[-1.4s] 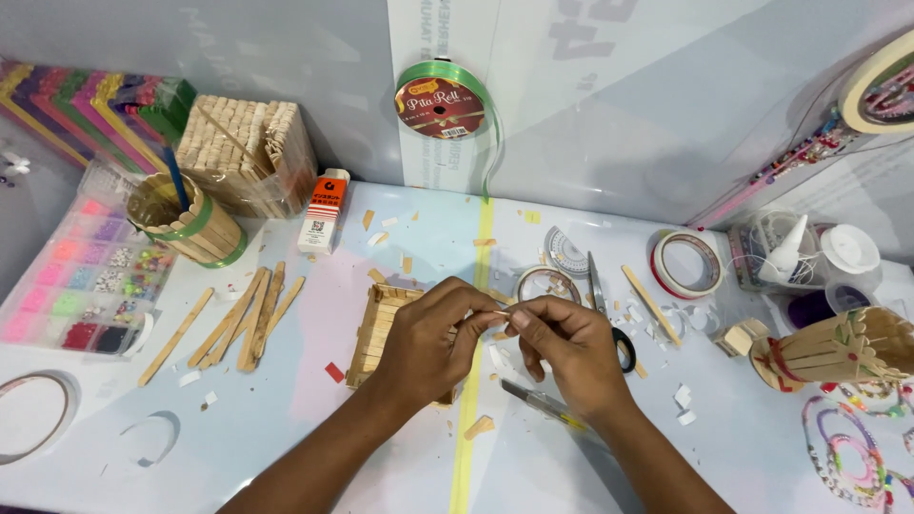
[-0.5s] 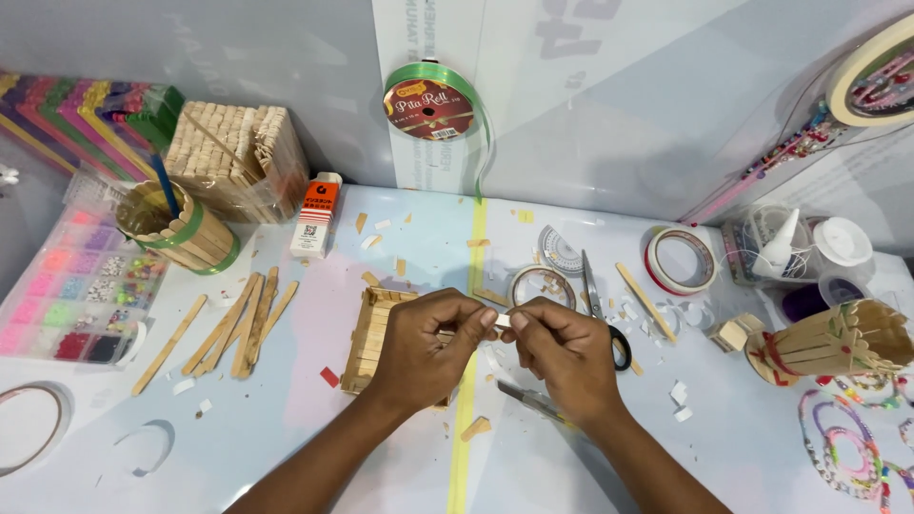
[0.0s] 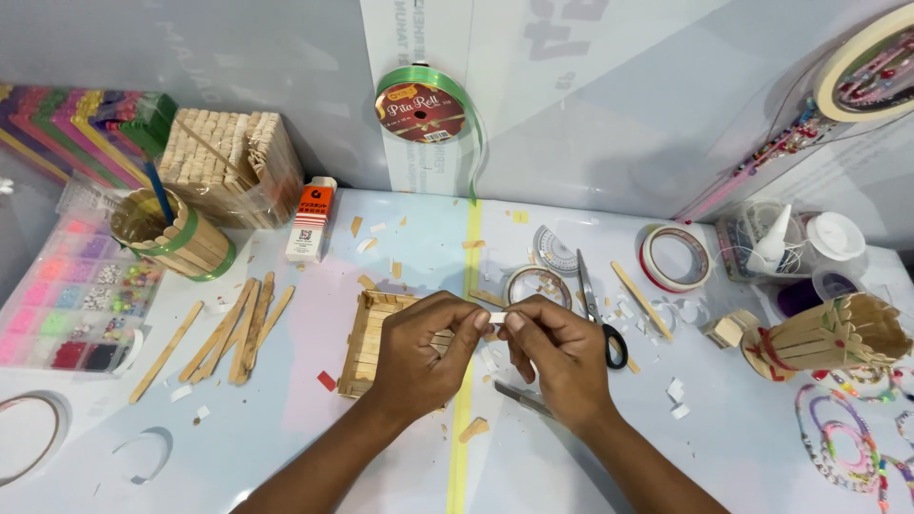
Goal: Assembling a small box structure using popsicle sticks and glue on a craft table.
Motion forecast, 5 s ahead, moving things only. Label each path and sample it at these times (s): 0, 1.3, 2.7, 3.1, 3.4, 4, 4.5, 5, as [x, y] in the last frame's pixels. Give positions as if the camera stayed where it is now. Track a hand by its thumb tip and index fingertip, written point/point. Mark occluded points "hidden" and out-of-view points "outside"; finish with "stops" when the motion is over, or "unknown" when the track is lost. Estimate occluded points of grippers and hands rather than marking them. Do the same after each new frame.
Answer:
short wooden stick piece: [497, 318] [491, 318] [460, 284] [471, 292] [483, 302] stops
yellow craft knife: [540, 408] [540, 408] [536, 402] [538, 364] [513, 339] stops
white tape backing strip: [497, 317] [491, 318] [462, 282] [472, 292] [483, 302] stops
left hand: [486, 318]/[487, 330] [503, 328]/[474, 344] [458, 286]/[465, 292] [468, 297]/[475, 301] [480, 313]/[483, 302] stops
right hand: [513, 319]/[502, 333] [512, 314]/[505, 333] [525, 413]/[538, 404] [531, 328]/[519, 324] [513, 332]/[500, 312] stops

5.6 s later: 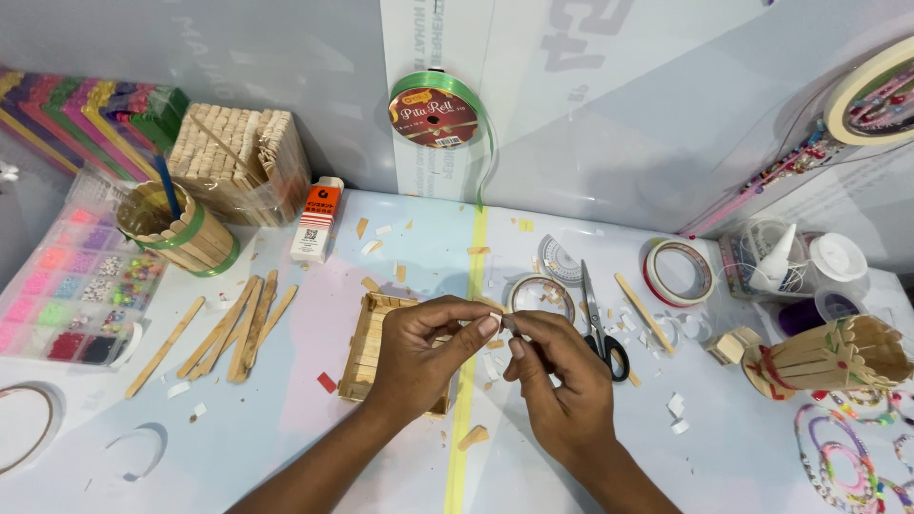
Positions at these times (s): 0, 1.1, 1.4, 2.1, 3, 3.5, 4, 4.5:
yellow craft knife: [524, 350] [525, 350] [525, 350] [528, 351] [545, 385] hidden hidden hidden

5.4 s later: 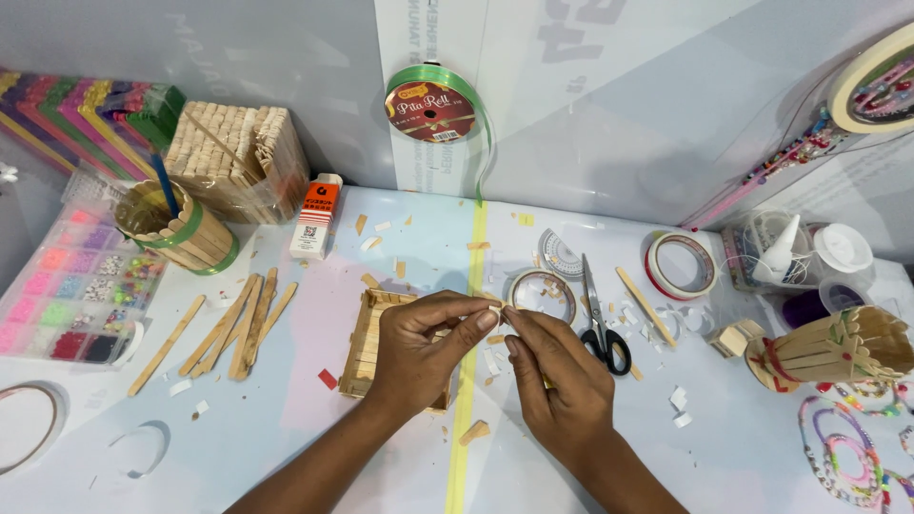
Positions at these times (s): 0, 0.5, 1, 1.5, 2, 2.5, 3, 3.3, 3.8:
short wooden stick piece: [494, 310] [496, 312] [497, 314] [498, 322] [444, 270] [499, 339] [501, 346] [502, 346] [540, 315]
yellow craft knife: [548, 381] [549, 382] [540, 363] [534, 349] [530, 339] hidden hidden hidden [559, 376]
white tape backing strip: [494, 310] [496, 312] [497, 314] [497, 322] [445, 268] [502, 332] [503, 337] [504, 336] [424, 257]
left hand: [492, 321]/[496, 306] [495, 320]/[497, 308] [497, 324]/[494, 293] [497, 322]/[496, 318] [443, 278]/[442, 265] [500, 332]/[496, 329] [502, 335]/[497, 337] [502, 334]/[500, 333] [412, 257]/[408, 254]
right hand: [515, 342]/[512, 312] [514, 341]/[509, 313] [522, 339]/[511, 314] [519, 343]/[510, 316] [535, 347]/[525, 325] [511, 344]/[513, 321] [512, 342]/[512, 329] [521, 342]/[517, 335] [559, 318]/[558, 316]

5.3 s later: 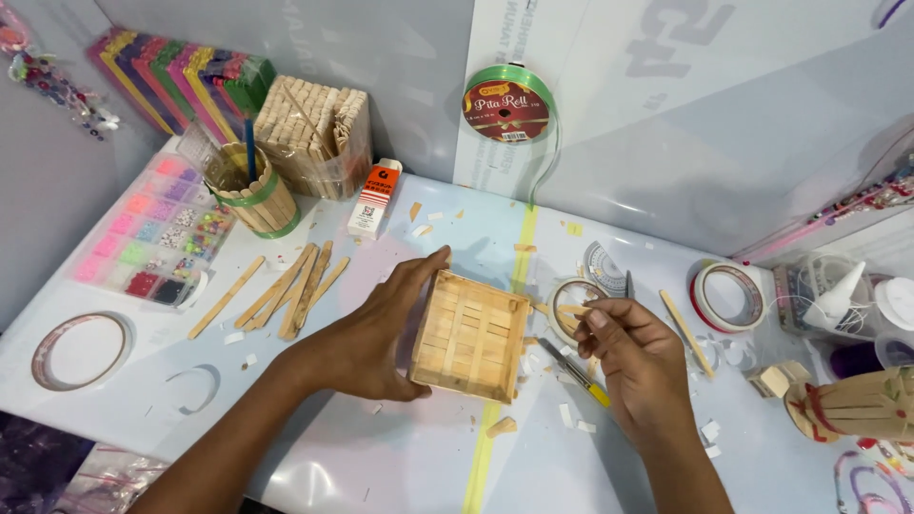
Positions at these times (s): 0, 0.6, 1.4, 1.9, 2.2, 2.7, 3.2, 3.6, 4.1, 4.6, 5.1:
popsicle-stick box: [470, 337] [508, 380] [541, 288] [505, 346] [493, 353] stops
short wooden stick piece: [577, 310] [562, 275] [639, 281] [579, 303] [529, 297] [513, 307] stops
left hand: [428, 398]/[445, 252] [459, 405]/[505, 243] [490, 280]/[491, 244] [485, 281]/[489, 286] [481, 287]/[483, 298] [475, 287]/[476, 301] stops
right hand: [595, 317]/[588, 309] [539, 341]/[573, 287] [575, 314]/[671, 279] [594, 312]/[599, 299] [545, 303]/[542, 301] [525, 306]/[522, 309] stops

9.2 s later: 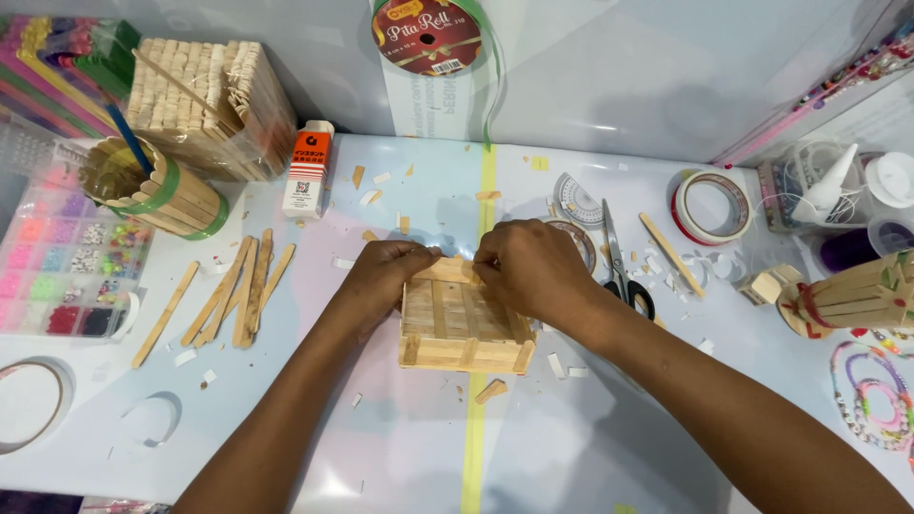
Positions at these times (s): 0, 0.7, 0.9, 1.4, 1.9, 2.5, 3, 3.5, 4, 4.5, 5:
right hand: [490, 265]/[481, 268] [487, 265]/[480, 255] [495, 264]/[485, 249] [487, 284]/[472, 268] [486, 284]/[478, 276] [482, 279]/[477, 278] [480, 277]/[470, 276] [475, 264]/[471, 267] [482, 239]/[477, 256] [471, 268]/[465, 266] [466, 279]/[449, 266]

